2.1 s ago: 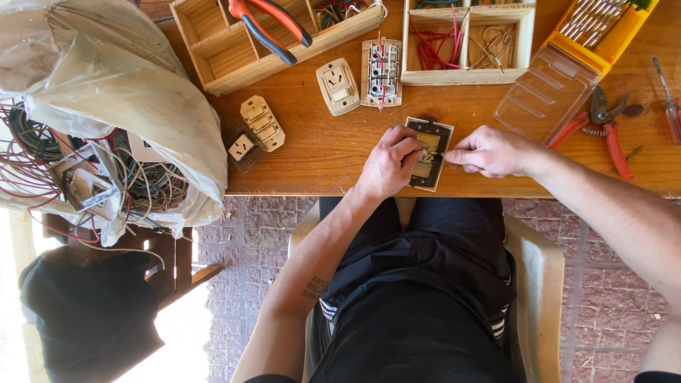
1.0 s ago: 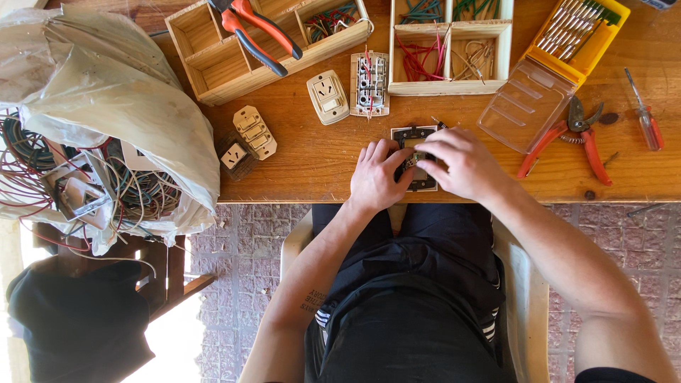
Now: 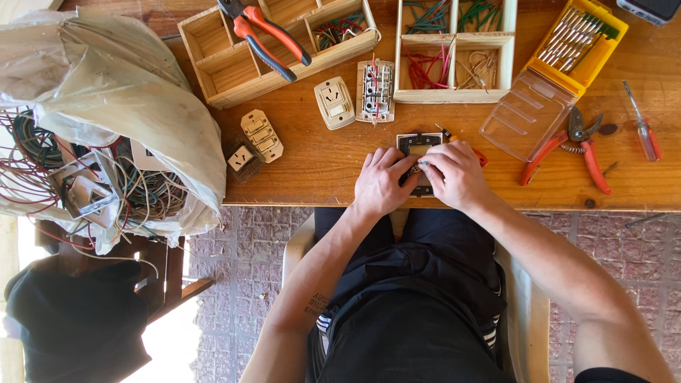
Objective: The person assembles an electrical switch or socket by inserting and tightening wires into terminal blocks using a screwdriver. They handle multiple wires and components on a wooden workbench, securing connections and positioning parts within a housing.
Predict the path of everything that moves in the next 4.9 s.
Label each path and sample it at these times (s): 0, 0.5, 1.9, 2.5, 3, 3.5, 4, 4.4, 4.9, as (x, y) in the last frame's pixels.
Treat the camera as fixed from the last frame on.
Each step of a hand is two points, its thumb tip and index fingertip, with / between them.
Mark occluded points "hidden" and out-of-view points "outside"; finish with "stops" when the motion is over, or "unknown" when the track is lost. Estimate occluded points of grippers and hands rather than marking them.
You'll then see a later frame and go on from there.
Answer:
black-framed socket plate: (419, 164) (421, 165) (423, 140) (424, 140) (425, 141) (423, 135) stops
short red wire: hidden (460, 145) (454, 82) (456, 83) (448, 79) (445, 81) hidden hidden hidden
left hand: (418, 174)/(418, 156) (419, 176)/(419, 158) (421, 147)/(427, 136) (416, 158)/(427, 128) (416, 156)/(423, 133) (416, 150)/(423, 130) (416, 146)/(420, 125) stops
right hand: (427, 159)/(425, 158) (456, 146)/(451, 145) (454, 89)/(454, 79) (467, 84)/(466, 82) (464, 81)/(463, 80) (462, 73)/(469, 77) (419, 75)/(426, 83) (415, 59)/(429, 75) (429, 48)/(430, 49)

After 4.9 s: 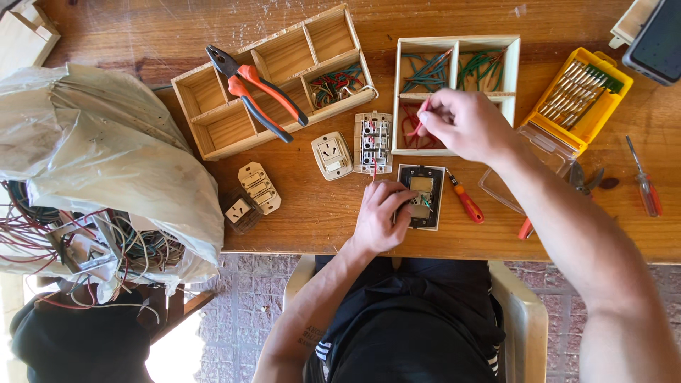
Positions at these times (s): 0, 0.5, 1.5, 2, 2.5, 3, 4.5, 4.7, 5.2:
longer red wire: (420, 120) (440, 212) (445, 270) (445, 271) (480, 259) (464, 274) (441, 258) stops
left hand: (408, 208)/(416, 194) (419, 237)/(426, 225) (426, 284)/(423, 283) (426, 287)/(423, 287) (405, 265)/(413, 269) (446, 284)/(447, 285) (419, 263)/(427, 255) (425, 260)/(429, 252) (429, 257)/(433, 255)
right hand: (425, 121)/(426, 119) (441, 212)/(436, 210) (463, 260)/(458, 254) (467, 259)/(464, 252) (514, 249)/(506, 243) (483, 265)/(472, 253) (449, 256)/(443, 251) (453, 255)/(449, 250) (452, 261)/(451, 257)

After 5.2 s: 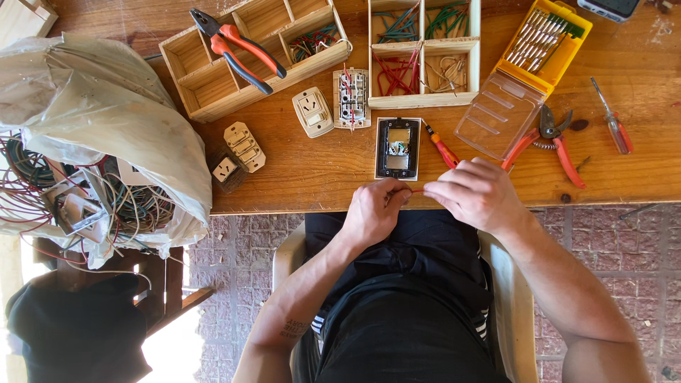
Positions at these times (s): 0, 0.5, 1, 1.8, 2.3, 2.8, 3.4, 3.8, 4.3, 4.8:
red and orange screwdriver: (442, 147) (442, 147) (442, 147) (442, 147) (442, 147) (442, 147) (442, 147) (442, 147) (442, 147) (451, 167)
longer red wire: (420, 191) (418, 191) (424, 191) (440, 181) (431, 153) (418, 155) (411, 158) (411, 159) (401, 166) (408, 160)
left hand: (406, 192)/(410, 191) (401, 193)/(404, 192) (399, 192)/(402, 191) (408, 190)/(408, 171) (400, 174)/(395, 147) (401, 175)/(394, 148) (401, 175)/(394, 148) (402, 176)/(394, 149) (406, 174)/(406, 148) (410, 162)/(412, 158)
right hand: (428, 193)/(426, 190) (427, 190)/(428, 186) (425, 191)/(426, 184) (425, 185)/(424, 181) (418, 153)/(413, 142) (411, 155)/(407, 147) (412, 157)/(408, 152) (409, 159)/(405, 157) (446, 159)/(455, 145) (462, 174)/(466, 163)

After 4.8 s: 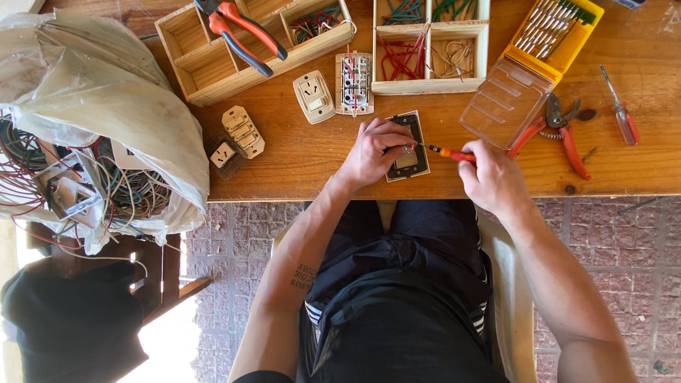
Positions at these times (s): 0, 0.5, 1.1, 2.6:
right hand: (464, 162)/(468, 151) (453, 162)/(459, 151) (448, 166)/(451, 151) (448, 154)/(450, 152)

